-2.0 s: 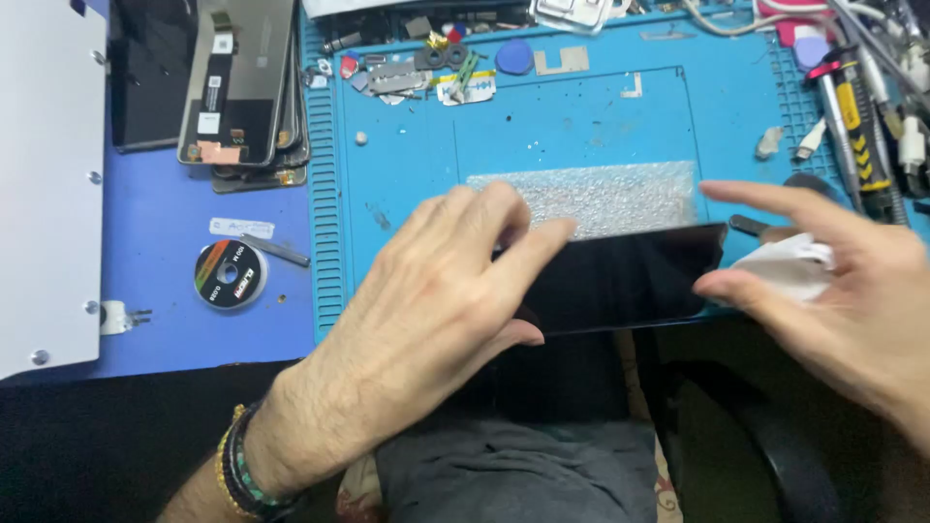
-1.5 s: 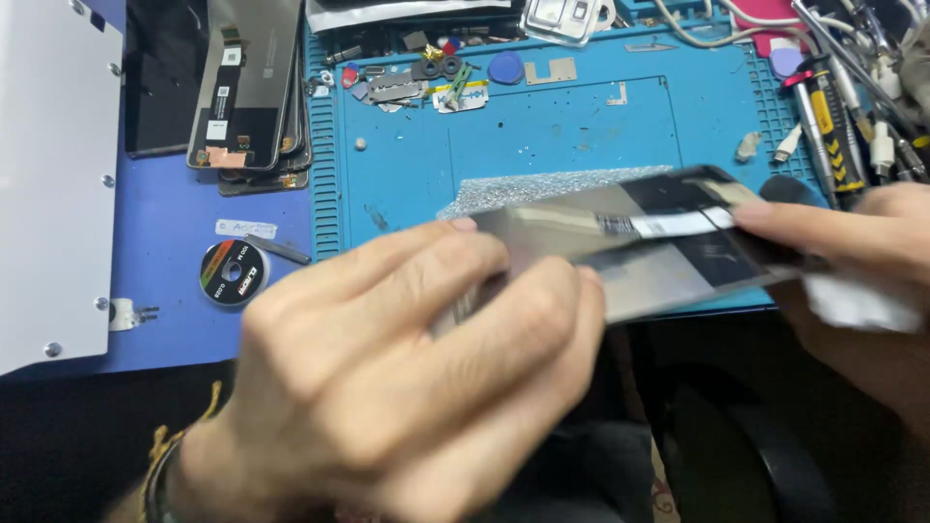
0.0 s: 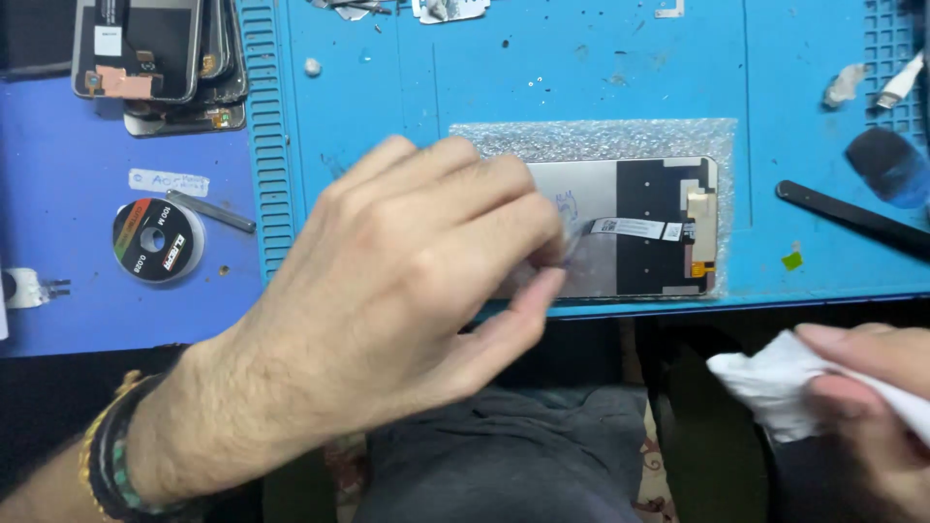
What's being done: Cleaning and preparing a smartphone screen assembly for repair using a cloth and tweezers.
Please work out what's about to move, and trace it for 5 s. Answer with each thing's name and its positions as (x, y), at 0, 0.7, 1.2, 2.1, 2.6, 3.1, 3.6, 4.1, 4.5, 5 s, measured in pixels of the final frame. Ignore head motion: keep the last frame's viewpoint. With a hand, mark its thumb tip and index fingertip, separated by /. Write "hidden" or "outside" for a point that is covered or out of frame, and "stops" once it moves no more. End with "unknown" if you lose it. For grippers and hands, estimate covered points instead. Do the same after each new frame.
smartphone screen assembly with flex cable: (578, 230) (578, 230) (578, 230) (511, 221) (509, 222) (512, 225) (520, 219) (521, 219) (529, 218) (543, 216)
crumpled white tissue: (785, 382) (712, 323) (636, 262) (552, 198) (549, 199) (545, 217) (490, 198) (460, 262) (475, 230) (446, 279)
left hand: (557, 249)/(518, 272) (910, 227)/outside (496, 313)/(434, 122) (479, 297)/(373, 130) (481, 297)/(358, 143) (482, 298)/(354, 143) (481, 295)/(366, 113) (491, 284)/(364, 110) (483, 303)/(368, 115) (482, 295)/(368, 109)
right hand: (833, 380)/(806, 328) (650, 333)/(588, 301) (690, 290)/(618, 222) (614, 255)/(526, 189) (595, 254)/(520, 190) (576, 272)/(512, 214) (520, 285)/(464, 212) (498, 317)/(437, 250) (519, 284)/(467, 208) (499, 312)/(431, 249)

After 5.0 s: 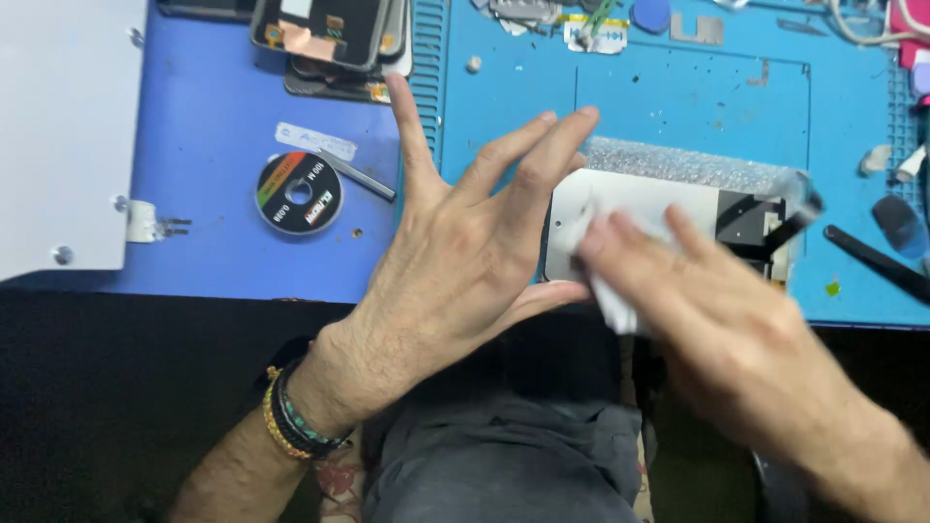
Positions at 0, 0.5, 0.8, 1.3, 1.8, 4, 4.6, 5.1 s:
crumpled white tissue: (607, 273) (680, 345) (548, 372) (152, 329) outside (319, 411) (666, 482) (848, 398)
left hand: (588, 297)/(581, 125) (536, 341)/(670, 274) (489, 390)/(539, 348) (63, 364)/(147, 388) outside (277, 400)/(287, 398) (687, 418)/(645, 465) (699, 249)/(740, 223)
right hand: (654, 305)/(599, 246) (765, 345)/(685, 283) (582, 326)/(525, 278) outside outside (575, 481)/(526, 149) (665, 522)/(668, 485) (808, 370)/(831, 379)

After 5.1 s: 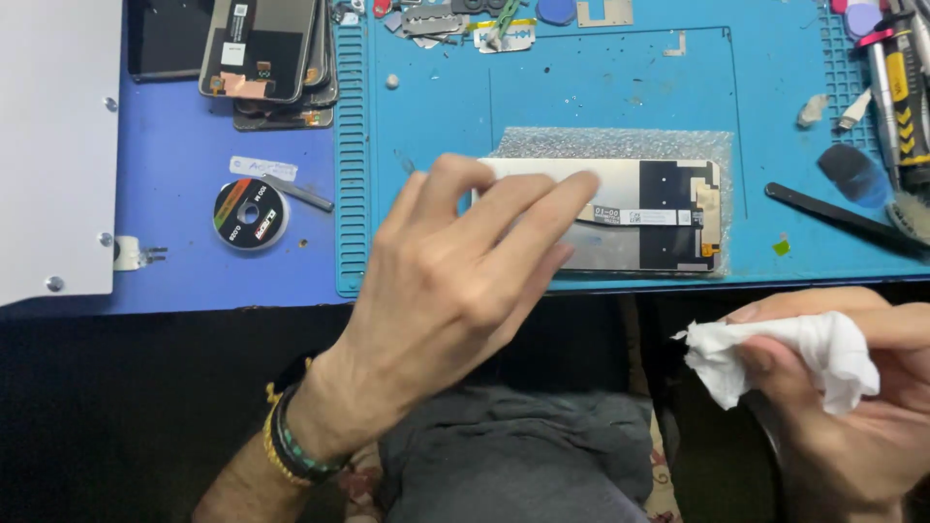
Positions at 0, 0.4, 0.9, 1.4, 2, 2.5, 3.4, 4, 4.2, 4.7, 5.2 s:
smartphone screen assembly with flex cable: (599, 215) (599, 215) (599, 215) (599, 215) (586, 214) (586, 212) (580, 216) (581, 211) (584, 214) (593, 221) (590, 224)
crumpled white tissue: (777, 353) (721, 383) (676, 299) (623, 222) (550, 226) (585, 184) (562, 187) (507, 179) (511, 182) (526, 193) (534, 204)
left hand: (560, 213)/(588, 182) (632, 208)/(724, 137) (902, 220)/(868, 150) (560, 297)/(542, 122) (518, 273)/(477, 105) (516, 285)/(469, 88) (516, 292)/(450, 87) (524, 283)/(457, 89) (522, 279)/(459, 88) (529, 292)/(459, 87) (530, 294)/(456, 89)
right hand: (735, 328)/(762, 335) (690, 379)/(717, 361) (679, 260)/(712, 230) (653, 240)/(635, 224) (617, 266)/(566, 218) (615, 255)/(577, 208) (595, 265)/(556, 210) (565, 239)/(504, 203) (586, 226)/(508, 190) (590, 226)/(524, 187) (618, 222)/(536, 191)

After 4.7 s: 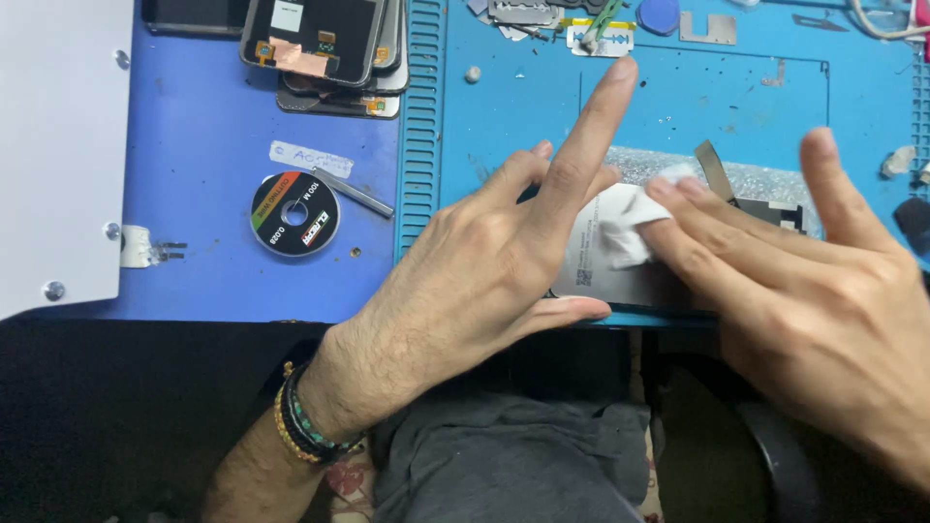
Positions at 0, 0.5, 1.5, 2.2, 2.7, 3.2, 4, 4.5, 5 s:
smartphone screen assembly with flex cable: (674, 248) (669, 250) (674, 248) (670, 253) (676, 246) (676, 252) (666, 247) (666, 248) (693, 261)
crumpled white tissue: (634, 221) (637, 232) (561, 284) (562, 295) (562, 305) (584, 315) (603, 314) (605, 328) (788, 350)
left hand: (607, 321)/(608, 102) (607, 323)/(601, 103) (563, 321)/(549, 109) (580, 302)/(567, 132) (577, 291)/(562, 142) (555, 305)/(563, 128) (549, 297)/(557, 124) (551, 284)/(557, 127) (622, 372)/(642, 257)
right hand: (706, 266)/(636, 215) (733, 264)/(646, 220) (659, 312)/(582, 271) (654, 321)/(584, 274) (673, 331)/(582, 288) (675, 370)/(605, 298) (673, 377)/(601, 316) (678, 380)/(601, 324) (819, 368)/(767, 306)

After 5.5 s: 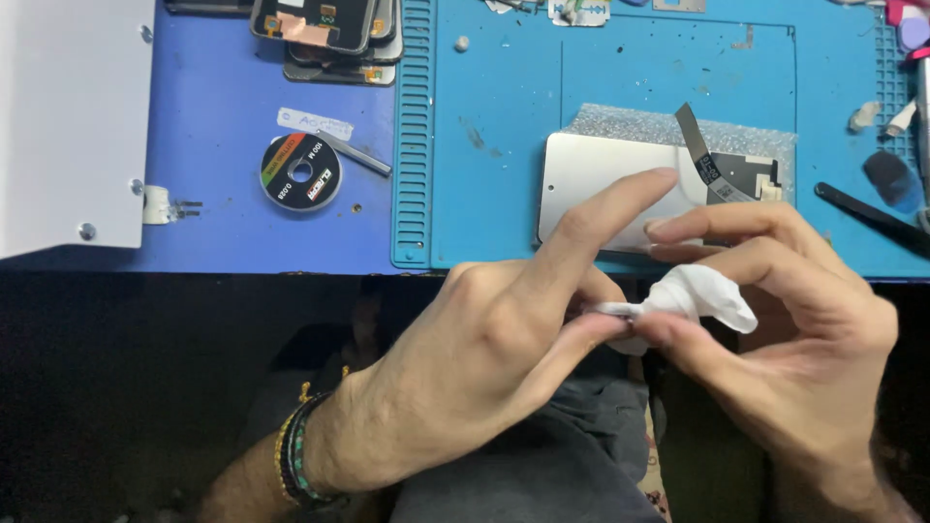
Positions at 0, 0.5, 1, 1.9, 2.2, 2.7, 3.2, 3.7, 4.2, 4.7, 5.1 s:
smartphone screen assembly with flex cable: (661, 199) (661, 199) (637, 200) (634, 197) (636, 192) stops
crumpled white tissue: (686, 301) (770, 378) (575, 257) (538, 263) (552, 262) (548, 265) (558, 262) (558, 259) (553, 263) (566, 256) (551, 251)
left hand: (624, 321)/(652, 194) (687, 368)/(693, 346) (555, 308)/(570, 144) (533, 280)/(539, 104) (558, 296)/(535, 113) (569, 259)/(546, 114) (558, 281)/(544, 129) (563, 274)/(549, 127) (556, 281)/(550, 126) (555, 288)/(555, 124) (549, 290)/(561, 123)
right hand: (648, 326)/(667, 293) (752, 384)/(678, 349) (594, 277)/(577, 253) (567, 273)/(552, 253) (575, 284)/(556, 254) (571, 277)/(556, 258) (573, 280)/(549, 252) (572, 275)/(559, 253) (576, 286)/(558, 258) (580, 269)/(559, 245) (584, 263)/(567, 243)

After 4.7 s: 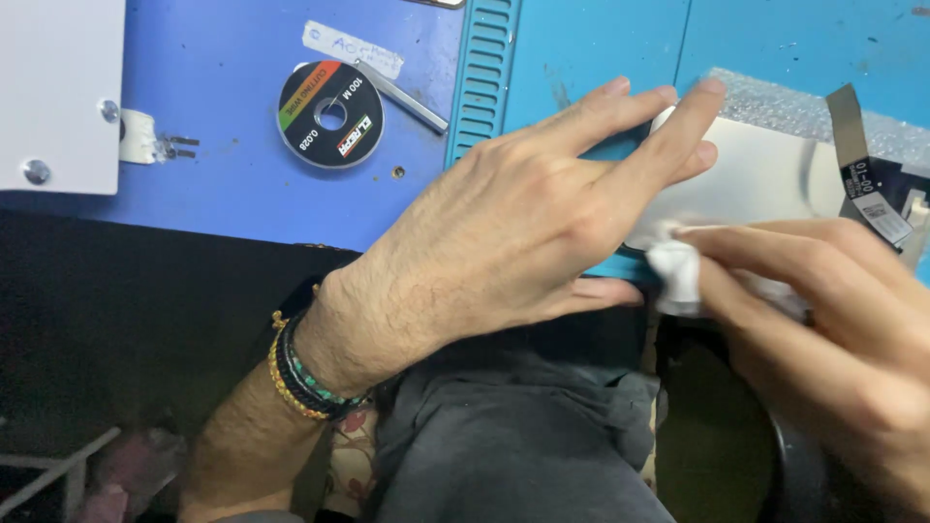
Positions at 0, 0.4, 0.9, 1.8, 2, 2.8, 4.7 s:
smartphone screen assembly with flex cable: (785, 196) (784, 198) (803, 211) (806, 209) (857, 203) outside outside
crumpled white tissue: (679, 275) (657, 264) (882, 291) (685, 121) (827, 302) (868, 283) hidden
left hand: (626, 294)/(709, 96) (620, 296)/(723, 96) (670, 283)/(736, 5) (669, 299)/outside (670, 278)/outside (878, 302)/(905, 142) (814, 310)/outside
right hand: (695, 294)/(672, 259) (703, 288)/(681, 257) (914, 312)/(881, 254) (727, 128)/(706, 110) (871, 328)/(854, 264) (869, 318)/(874, 299) outside

